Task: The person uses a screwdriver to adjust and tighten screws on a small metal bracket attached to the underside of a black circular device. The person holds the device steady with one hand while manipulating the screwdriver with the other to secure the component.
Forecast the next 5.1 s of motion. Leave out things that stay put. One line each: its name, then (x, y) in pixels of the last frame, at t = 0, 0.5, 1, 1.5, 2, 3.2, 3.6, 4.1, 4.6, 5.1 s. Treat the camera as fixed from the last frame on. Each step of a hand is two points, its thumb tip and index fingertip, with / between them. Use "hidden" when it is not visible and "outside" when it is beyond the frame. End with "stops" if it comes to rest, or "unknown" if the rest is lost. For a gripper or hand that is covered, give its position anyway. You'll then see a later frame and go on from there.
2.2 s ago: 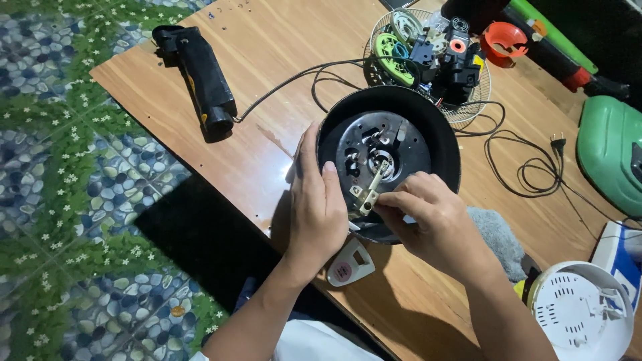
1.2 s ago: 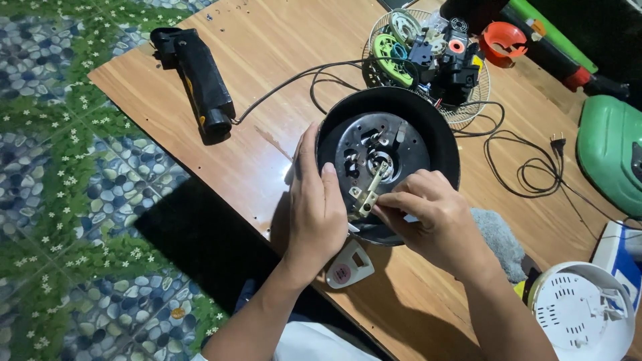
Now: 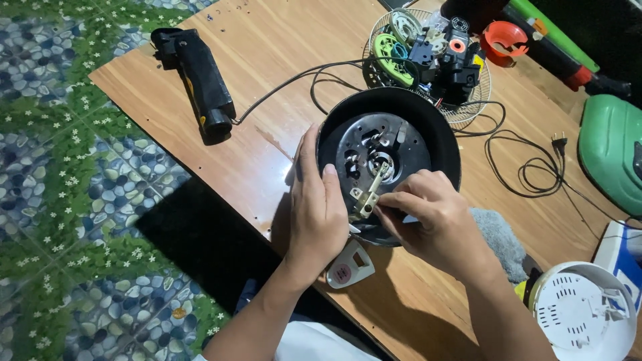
clear-handled screwdriver: hidden hidden hidden hidden hidden (443, 244) (460, 247) (552, 214) (445, 171) (431, 171)
right hand: (381, 208)/(375, 203) (377, 207)/(374, 204) (380, 207)/(373, 204) (383, 208)/(376, 202) (382, 208)/(376, 198) (449, 256)/(457, 247) (459, 252)/(463, 247) (518, 232)/(633, 165) (422, 189)/(506, 132) (407, 190)/(483, 138)

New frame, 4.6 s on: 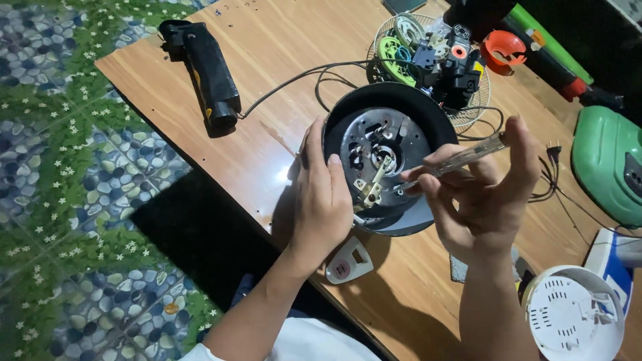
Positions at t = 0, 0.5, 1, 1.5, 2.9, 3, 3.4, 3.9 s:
clear-handled screwdriver: (449, 164) (437, 164) (425, 171) (421, 172) (409, 187) (409, 186) (407, 180) (407, 185)
right hand: (426, 183)/(510, 126) (411, 183)/(489, 131) (403, 188)/(468, 140) (400, 190)/(455, 143) (399, 200)/(437, 167) (395, 197)/(431, 164) (408, 187)/(426, 154) (401, 190)/(421, 163)

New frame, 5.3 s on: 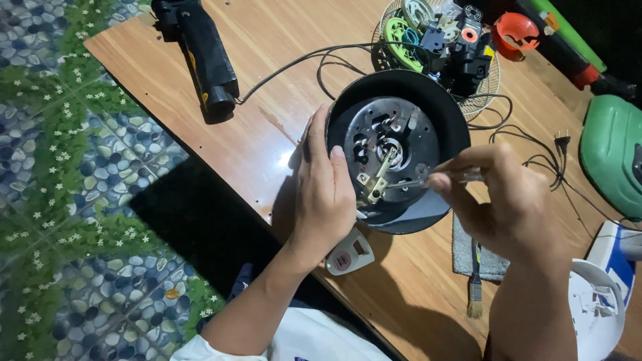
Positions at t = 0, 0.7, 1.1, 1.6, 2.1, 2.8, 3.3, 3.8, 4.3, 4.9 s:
clear-handled screwdriver: (439, 179) (451, 183) (471, 211) (480, 208) (412, 195) (418, 197) (418, 196) (417, 192) (417, 202) (413, 204)
right hand: (434, 182)/(457, 162) (456, 180)/(481, 169) (503, 212)/(527, 212) (469, 204)/(489, 202) (383, 203)/(393, 191) (390, 203)/(395, 192) (391, 202)/(392, 192) (394, 196)/(393, 185) (401, 209)/(395, 198) (397, 208)/(392, 200)

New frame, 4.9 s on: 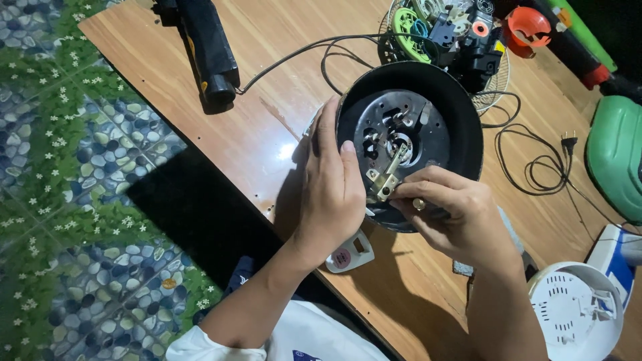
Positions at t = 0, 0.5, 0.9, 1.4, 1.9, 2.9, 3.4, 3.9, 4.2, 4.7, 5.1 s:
clear-handled screwdriver: (417, 204) (421, 191) (423, 187) (417, 198) (412, 199) (412, 203) (415, 201) stops
right hand: (400, 207)/(395, 198) (396, 198)/(395, 191) (395, 193)/(398, 189) (397, 200)/(396, 185) (398, 187)/(397, 190) (392, 194)/(398, 188) (399, 191)/(400, 189) (398, 190)/(403, 185) (398, 188)/(402, 184) (397, 192)/(391, 186) (398, 191)/(393, 185)

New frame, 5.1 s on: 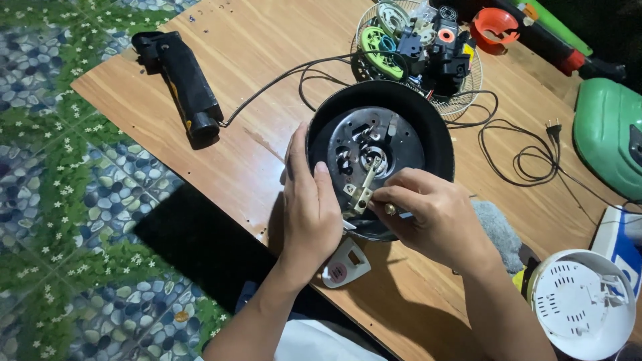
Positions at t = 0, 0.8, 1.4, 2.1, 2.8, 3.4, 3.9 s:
clear-handled screwdriver: (389, 209) (388, 210) (391, 209) (499, 201) (425, 228) (420, 223) (419, 223)
right hand: (375, 203)/(369, 199) (377, 204)/(371, 198) (378, 205)/(370, 196) (492, 204)/(482, 180) (417, 235)/(429, 226) (412, 230)/(423, 224) (411, 229)/(423, 221)

